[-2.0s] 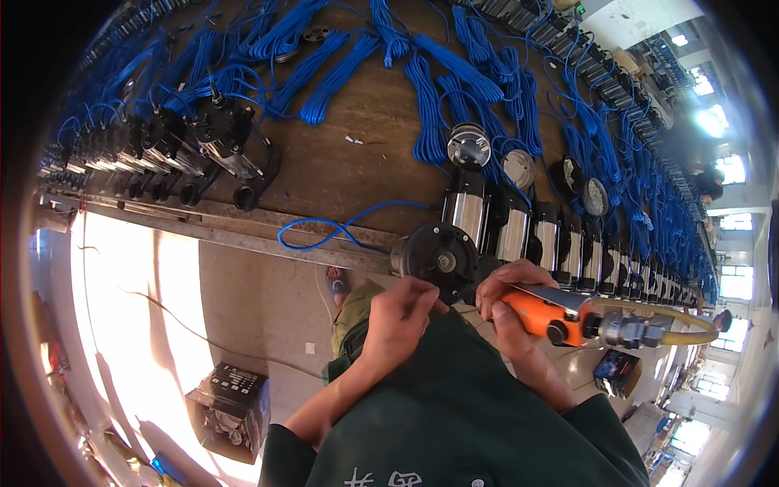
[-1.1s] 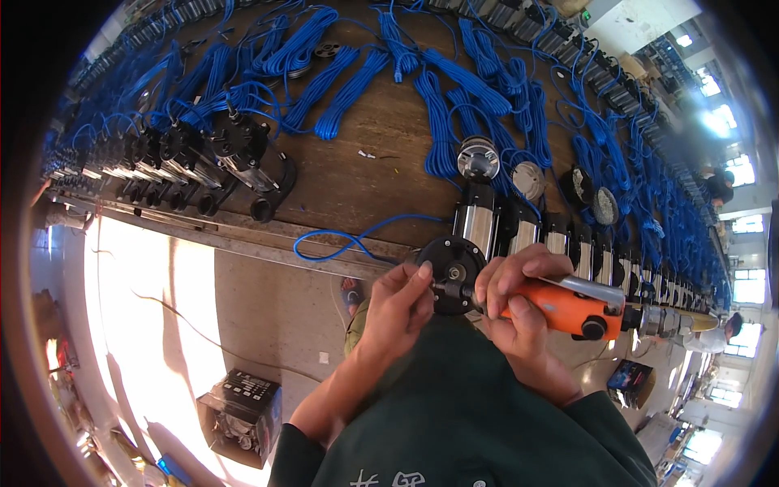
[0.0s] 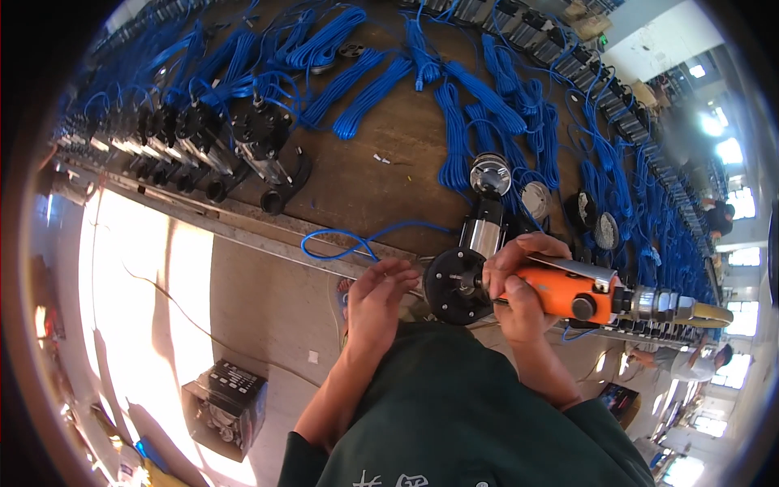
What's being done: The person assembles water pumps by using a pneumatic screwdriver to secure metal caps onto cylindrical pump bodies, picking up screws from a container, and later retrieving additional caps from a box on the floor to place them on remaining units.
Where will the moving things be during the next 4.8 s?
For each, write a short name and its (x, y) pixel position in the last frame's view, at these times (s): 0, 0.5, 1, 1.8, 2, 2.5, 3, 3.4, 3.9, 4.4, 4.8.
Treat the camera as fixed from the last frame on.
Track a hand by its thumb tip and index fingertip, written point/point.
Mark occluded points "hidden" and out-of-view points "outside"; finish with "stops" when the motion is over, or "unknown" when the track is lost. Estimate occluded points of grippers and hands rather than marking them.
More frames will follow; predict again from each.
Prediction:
orange pneumatic screwdriver: (564, 295) (623, 305) (624, 315) (560, 303) (598, 339) (573, 379) (575, 380) (586, 357) (577, 346) (567, 345) (571, 347)
round metal cap: (489, 175) (489, 175) (489, 175) (489, 175) (489, 175) (489, 175) (489, 175) (495, 174) (477, 272) (402, 253) (475, 285)
left hand: (391, 275)/(396, 259) (447, 278)/(453, 277) (477, 284)/(482, 279) (472, 310)/(473, 297) (487, 306)/(486, 291) (601, 221)/(599, 219) (553, 178)/(553, 161) (481, 185)/(486, 166) (456, 251)/(452, 252) (394, 231)/(406, 243) (456, 308)/(475, 248)
right hand: (511, 280)/(525, 239) (585, 294)/(600, 257) (589, 304)/(607, 276) (515, 292)/(529, 266) (565, 318)/(572, 298) (560, 361)/(570, 354) (566, 368)/(573, 360) (576, 344)/(580, 336) (563, 335)/(568, 324) (553, 337)/(559, 323) (554, 338)/(560, 325)

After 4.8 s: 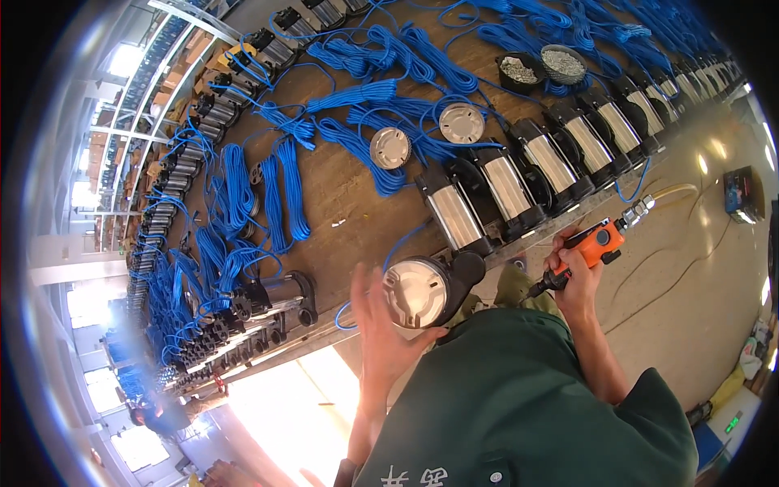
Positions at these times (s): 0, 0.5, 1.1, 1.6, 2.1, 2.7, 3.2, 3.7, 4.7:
orange pneumatic screwdriver: (594, 246) (587, 246) (595, 251) (642, 272) (671, 250) (679, 200) (611, 225) (511, 302) (467, 320)
round metal cap: (415, 292) (421, 296) (415, 290) (415, 290) (415, 290) (415, 290) (415, 290) (415, 290) (436, 285)
few long screws: hidden hidden hidden (516, 77) (500, 71) (508, 83) (433, 259) (441, 293) hidden
left hand: (427, 314)/(381, 274) (425, 327)/(419, 272) (430, 305)/(410, 243) (515, 79)/(517, 77) (496, 66)/(501, 67) (512, 78)/(515, 79) (406, 257)/(425, 255) (431, 306)/(437, 286) (414, 297)/(400, 276)
right hand: (565, 253)/(564, 232) (560, 254)/(558, 235) (567, 260)/(568, 241) (621, 268)/(623, 257) (660, 243)/(659, 236) (662, 193)/(661, 180) (561, 229)/(564, 171) (458, 300)/(467, 264) (429, 317)/(417, 303)

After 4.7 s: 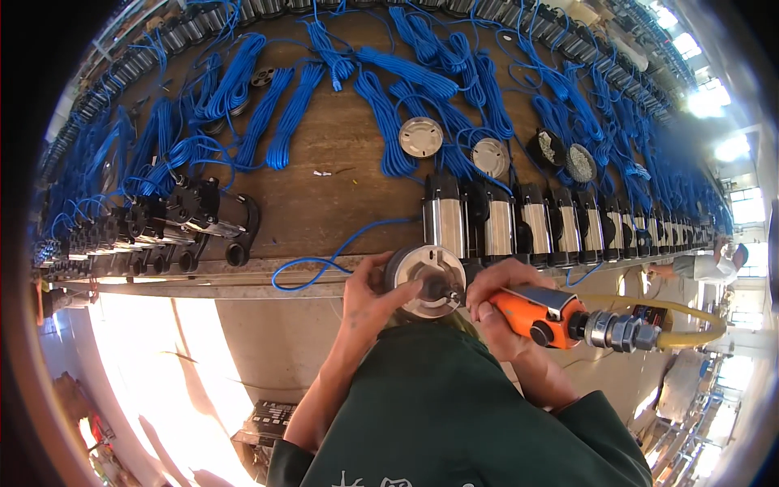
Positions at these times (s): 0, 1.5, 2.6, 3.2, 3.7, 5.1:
orange pneumatic screwdriver: (536, 317) (572, 259) (557, 267) (573, 274) (567, 279) (524, 324)
few long screws: hidden (435, 252) hidden (419, 290) (420, 302) (431, 296)
left hand: (412, 283)/(395, 257) (421, 265)/(431, 254) (351, 280)/(356, 269) (406, 289)/(413, 293) (400, 296)/(407, 303) (431, 313)/(426, 291)
right hand: (484, 307)/(485, 288) (515, 252)/(531, 218) (485, 259)/(500, 217) (519, 275)/(517, 235) (514, 289)/(513, 247) (469, 314)/(483, 279)

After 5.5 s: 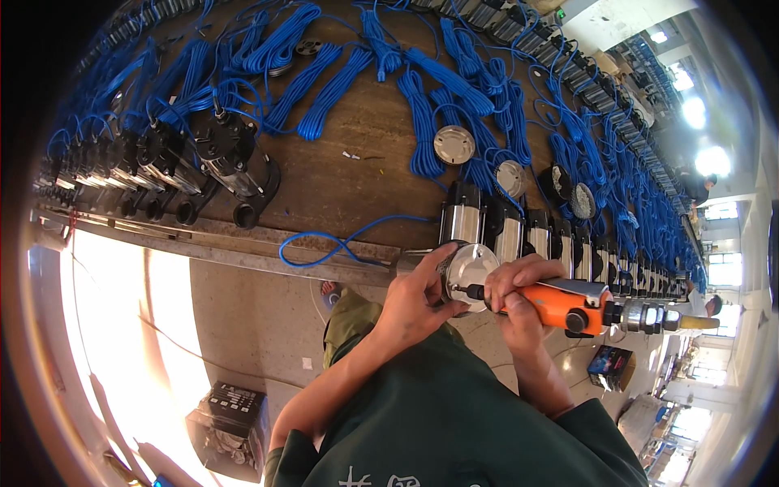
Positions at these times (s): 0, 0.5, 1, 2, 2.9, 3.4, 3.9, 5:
orange pneumatic screwdriver: (562, 307) (627, 269) (549, 249) stops
steel and black water pump: (450, 270) (482, 278) (469, 278) (338, 179) (362, 181) stops
round metal cap: (471, 276) (488, 280) (468, 276) hidden hidden hidden hidden hidden
steel and black water pump: (463, 220) (463, 220) (463, 220) (463, 220) (462, 234) (468, 233) (471, 229) (547, 278)
left hand: (462, 305)/(456, 254) (492, 307)/(507, 255) (464, 311)/(478, 253) (364, 240)/(348, 233) unknown
right hand: (507, 295)/(524, 277) (622, 257)/(618, 234) (541, 237)/(536, 238) (328, 203)/(366, 145) (460, 282)/(467, 262) (462, 281)/(466, 263) (464, 279)/(466, 264) (595, 279)/(579, 285)

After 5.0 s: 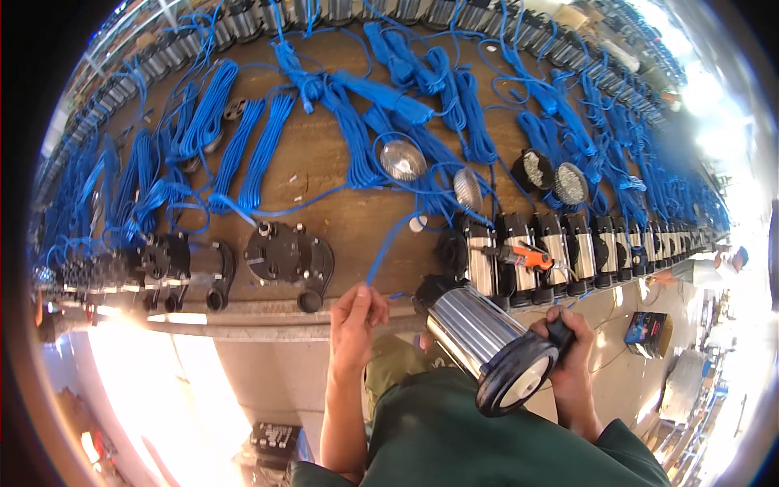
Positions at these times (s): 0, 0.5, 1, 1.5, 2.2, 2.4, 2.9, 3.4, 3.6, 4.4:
steel and black water pump: (484, 341) (462, 327) (470, 330) (470, 330) (482, 328) (476, 327) stops
black round cover plate: hidden (450, 258) (441, 241) (437, 303) (475, 330) stops
left hand: (364, 283)/(378, 303) (368, 298)/(374, 302) (455, 258)/(438, 260) (394, 317)/(427, 276) (481, 353)/(472, 315) (476, 357)/(476, 316) (470, 360)/(480, 317) (468, 361)/(480, 318) (479, 366)/(486, 315) (450, 355)/(446, 350)
right hand: (567, 312)/(549, 320) (507, 292)/(498, 301) (532, 316)/(535, 299) (584, 324)/(587, 317) (509, 321)/(508, 298) (504, 321)/(501, 301) (506, 321)/(500, 302) (504, 323)/(499, 304) (506, 320)/(504, 301) (561, 184)/(562, 181)

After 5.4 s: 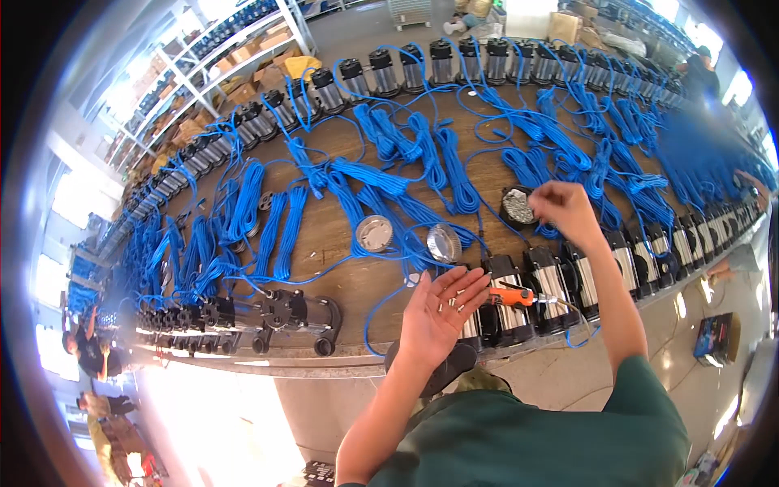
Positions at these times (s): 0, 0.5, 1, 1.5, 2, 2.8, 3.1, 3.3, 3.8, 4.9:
orange pneumatic screwdriver: (509, 296) (509, 296) (511, 278) (570, 282) (545, 357) (495, 315) (481, 313) (467, 324) (457, 325) (464, 391)
steel and black water pump: (441, 365) (441, 365) (441, 365) (441, 365) (441, 365) (441, 365) (441, 365) (426, 362) (423, 363) (401, 372)
black round cover plate: (420, 369) (420, 369) (420, 369) (420, 369) (420, 369) (420, 369) (420, 369) (416, 365) (411, 367) (370, 393)
handful of small screws: (452, 302) (437, 302) (409, 318) (406, 355) (401, 350) (431, 332) hidden hidden hidden (401, 403)
left hand: (424, 273)/(466, 272) (423, 281)/(450, 273) (410, 297)/(425, 282) (401, 331)/(409, 330) (387, 337)/(401, 338) (425, 318)/(426, 330) (425, 333)/(420, 328) (422, 389)/(388, 339) (427, 392)/(389, 346) (391, 402)/(390, 403)
right hand: (529, 207)/(529, 207) (493, 286)/(487, 292) (493, 267)/(490, 271) (540, 270)/(537, 262) (500, 352)/(502, 300) (446, 315)/(453, 293) (433, 319)/(438, 298) (421, 329)/(422, 311) (412, 334)/(413, 313) (412, 405)/(407, 378)

